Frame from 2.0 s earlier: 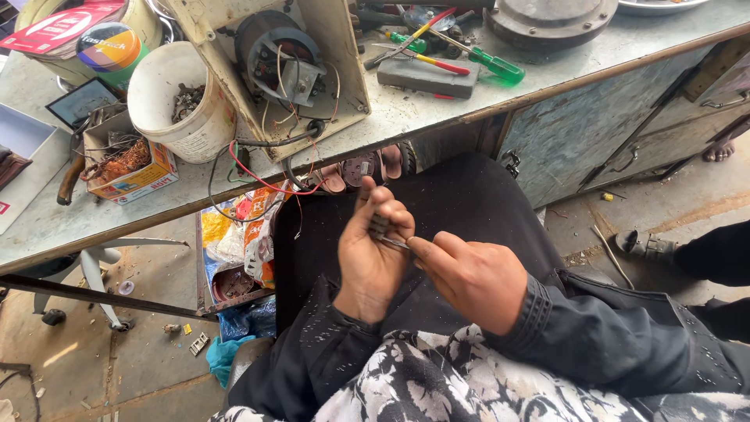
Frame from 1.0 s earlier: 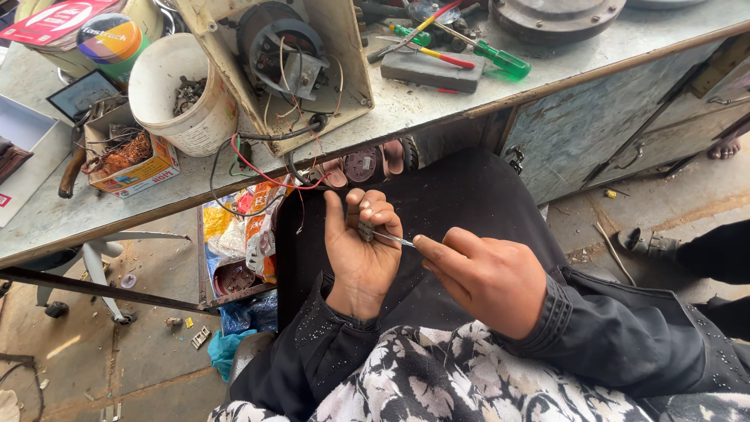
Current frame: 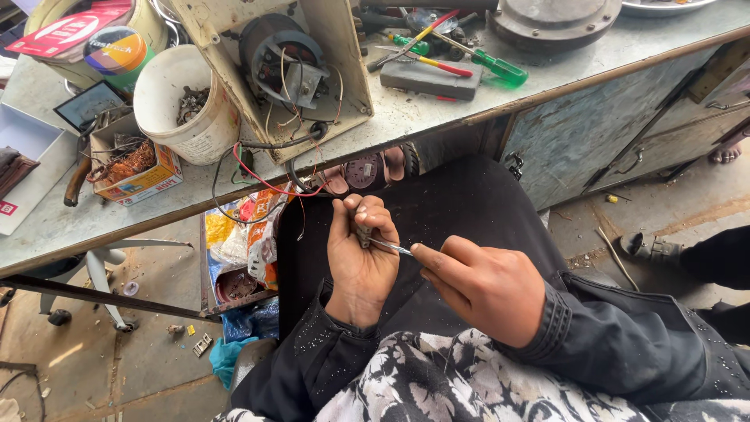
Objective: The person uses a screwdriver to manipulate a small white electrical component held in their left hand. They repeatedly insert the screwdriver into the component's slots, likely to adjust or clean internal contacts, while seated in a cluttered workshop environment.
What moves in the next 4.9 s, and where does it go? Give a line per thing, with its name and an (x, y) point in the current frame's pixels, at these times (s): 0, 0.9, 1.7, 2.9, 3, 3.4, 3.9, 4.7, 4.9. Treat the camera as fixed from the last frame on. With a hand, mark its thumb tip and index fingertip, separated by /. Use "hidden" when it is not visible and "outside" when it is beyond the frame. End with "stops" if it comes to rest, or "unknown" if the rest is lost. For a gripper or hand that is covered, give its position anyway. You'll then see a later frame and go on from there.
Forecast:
small white terminal block: (362, 234) (359, 232) (332, 233) (341, 245) (341, 245) (336, 234) (318, 250) (336, 221) (340, 221)
green-handled screwdriver: (408, 252) (403, 252) (388, 258) (368, 260) (383, 267) (394, 254) (415, 256) (402, 269) (401, 263)
left hand: (336, 197)/(348, 208) (322, 211)/(348, 212) (301, 202)/(319, 204) (302, 219)/(338, 218) (306, 218)/(331, 209) (339, 241)/(337, 212) (336, 248)/(332, 231) (318, 232)/(333, 204) (319, 228)/(339, 199)
right hand: (427, 278)/(415, 249) (425, 281)/(413, 250) (409, 285)/(392, 251) (398, 287)/(373, 255) (394, 282)/(370, 252) (403, 262)/(387, 250) (421, 269)/(414, 254) (415, 297)/(396, 259) (417, 294)/(393, 254)

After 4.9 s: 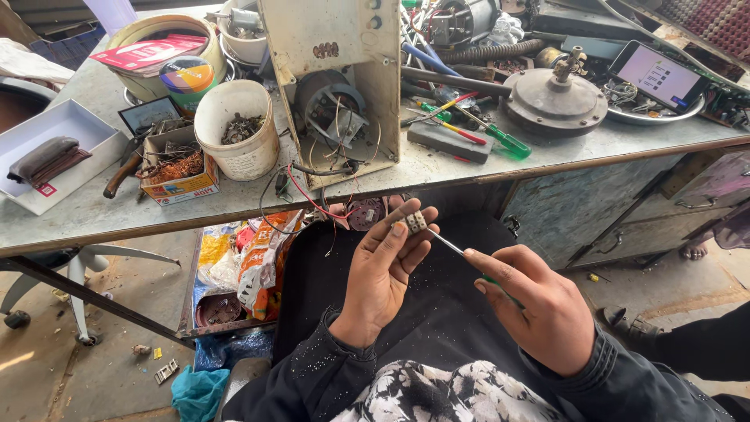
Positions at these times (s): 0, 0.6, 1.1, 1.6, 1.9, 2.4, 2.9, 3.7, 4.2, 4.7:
small white terminal block: (415, 222) (406, 226) (401, 234) (409, 249) (410, 250) (418, 244) (411, 242) (412, 246) (411, 245) (406, 248)
green-handled screwdriver: (471, 260) (461, 265) (450, 262) (460, 267) (464, 271) (463, 268) (460, 266) (459, 269) (474, 277) (478, 283)
left hand: (398, 224)/(414, 203) (393, 232)/(401, 217) (395, 236)/(403, 211) (415, 251)/(430, 211) (421, 254)/(434, 210) (409, 245)/(431, 209) (405, 247)/(426, 209) (403, 250)/(425, 210) (418, 251)/(431, 211) (393, 243)/(418, 204)
right hand: (481, 289)/(467, 250) (478, 299)/(461, 258) (473, 297)/(451, 258) (478, 288)/(462, 264) stops

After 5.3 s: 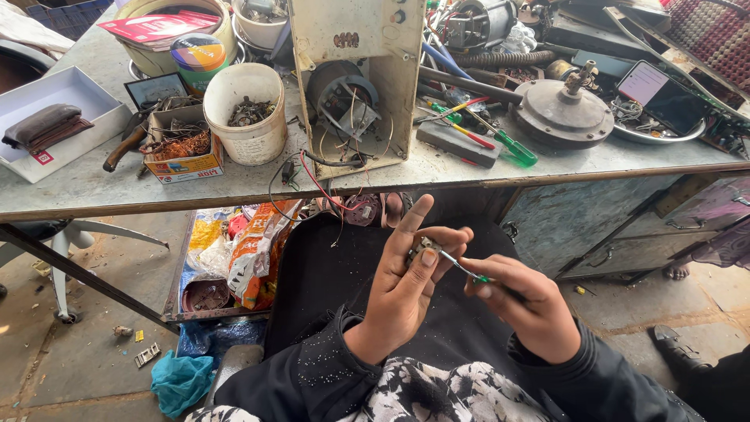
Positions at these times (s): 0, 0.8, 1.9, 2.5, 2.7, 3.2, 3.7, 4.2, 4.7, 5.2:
small white terminal block: (423, 247) (424, 240) (428, 239) (415, 235) (408, 219) (414, 230) (419, 231) (429, 233) (446, 204) (447, 205)
green-handled screwdriver: (475, 277) (487, 270) (497, 270) (501, 267) (498, 271) (493, 265) (479, 259) (465, 261) (486, 235) (477, 237)
left hand: (428, 252)/(428, 202) (429, 245)/(437, 198) (442, 243)/(447, 198) (431, 235)/(431, 203) (405, 221)/(416, 203) (395, 215)/(424, 200) (404, 217)/(433, 205) (414, 217)/(438, 203) (431, 192)/(451, 173) (430, 194)/(452, 178)
right hand: (481, 288)/(465, 260) (487, 285)/(475, 255) (496, 287)/(485, 256) (499, 285)/(490, 253) (496, 288)/(486, 254) (490, 283)/(481, 248) (492, 287)/(477, 249) (484, 291)/(467, 256) (510, 267)/(490, 229) (499, 269)/(480, 231)

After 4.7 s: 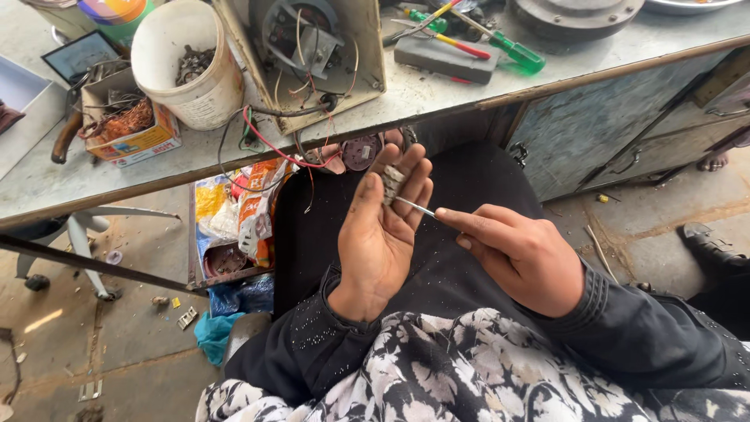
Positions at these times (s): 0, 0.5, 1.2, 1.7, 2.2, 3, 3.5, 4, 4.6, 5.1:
small white terminal block: (391, 184) (394, 183) (398, 182) (387, 177) (415, 152) (414, 174) (409, 199) (408, 202) (409, 199) (403, 205)
green-handled screwdriver: (436, 216) (429, 217) (453, 225) (479, 238) (503, 334) (470, 210) (474, 230) (460, 231) (482, 217) (460, 228)
left hand: (372, 175)/(394, 147) (373, 175)/(397, 152) (383, 197)/(399, 138) (363, 182)/(394, 137) (395, 155)/(421, 123) (393, 175)/(414, 140) (406, 184)/(422, 147) (405, 190)/(431, 143) (388, 166)/(430, 141) (360, 236)/(417, 142)
right hand: (464, 246)/(438, 210) (456, 247)/(429, 211) (469, 233)/(439, 212) (511, 276)/(487, 230) (509, 282)/(486, 245) (505, 254)/(483, 209) (483, 249)/(462, 215) (482, 256)/(457, 223) (491, 241)/(468, 207) (490, 256)/(465, 222)

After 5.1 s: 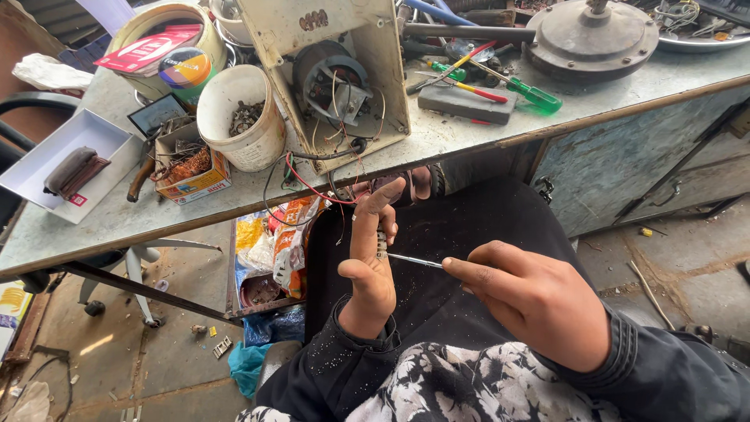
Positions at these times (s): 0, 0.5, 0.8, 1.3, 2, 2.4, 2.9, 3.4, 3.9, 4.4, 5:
small white terminal block: (381, 244) (384, 250) (381, 255) (384, 255) (387, 257) (382, 256) (386, 248) (396, 250) (395, 251) (407, 248) (407, 249)
green-handled screwdriver: (441, 266) (461, 278) (444, 279) (462, 284) (460, 286) (447, 284) (435, 275) (446, 280) (457, 281) (461, 276) (456, 275)
left hand: (332, 274)/(399, 183) (331, 292)/(411, 197) (328, 287)/(412, 198) (329, 279)/(416, 200) (332, 269)/(416, 200) (320, 232)/(406, 202) (328, 212)/(407, 198) (346, 235)/(418, 207) (343, 243)/(409, 207) (358, 237)/(422, 204) (358, 241)/(422, 202)
right hand: (473, 295)/(444, 261) (464, 302)/(454, 261) (463, 305)/(449, 272) (468, 306)/(457, 267) (466, 304)/(454, 265) (465, 308)/(447, 270) (461, 302)/(436, 267) (468, 302)/(445, 270) (475, 304)/(460, 274) (488, 297)/(469, 271) (484, 296)/(457, 268)

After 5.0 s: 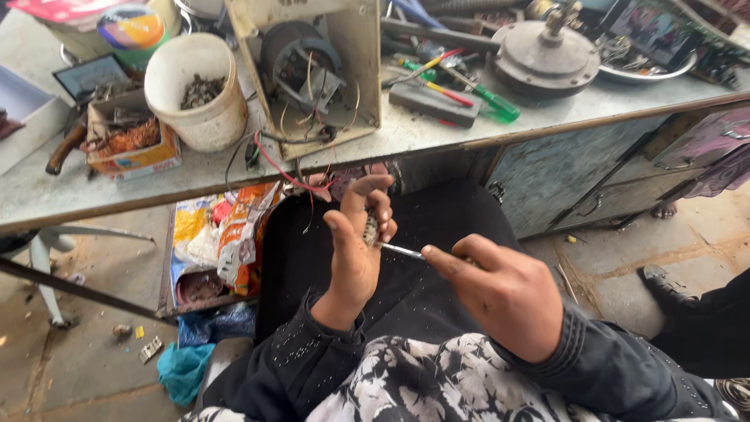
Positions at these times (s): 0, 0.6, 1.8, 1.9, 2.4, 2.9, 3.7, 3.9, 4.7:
green-handled screwdriver: (420, 256) (422, 259) (435, 257) (434, 255) (436, 252) (437, 250) (441, 250) (437, 255) (441, 248)
left hand: (320, 215)/(387, 182) (326, 211)/(395, 184) (322, 210)/(381, 184) (321, 211)/(380, 182) (324, 210)/(385, 182) (326, 207)/(385, 182) (331, 206)/(389, 185) stops
right hand: (445, 278)/(421, 249) (448, 285)/(425, 252) (442, 266)/(456, 257) (442, 272)/(452, 255) (447, 267)/(447, 242) (453, 265)/(442, 241) (451, 267)/(442, 235) (451, 275)/(438, 248) (459, 269)/(444, 241)

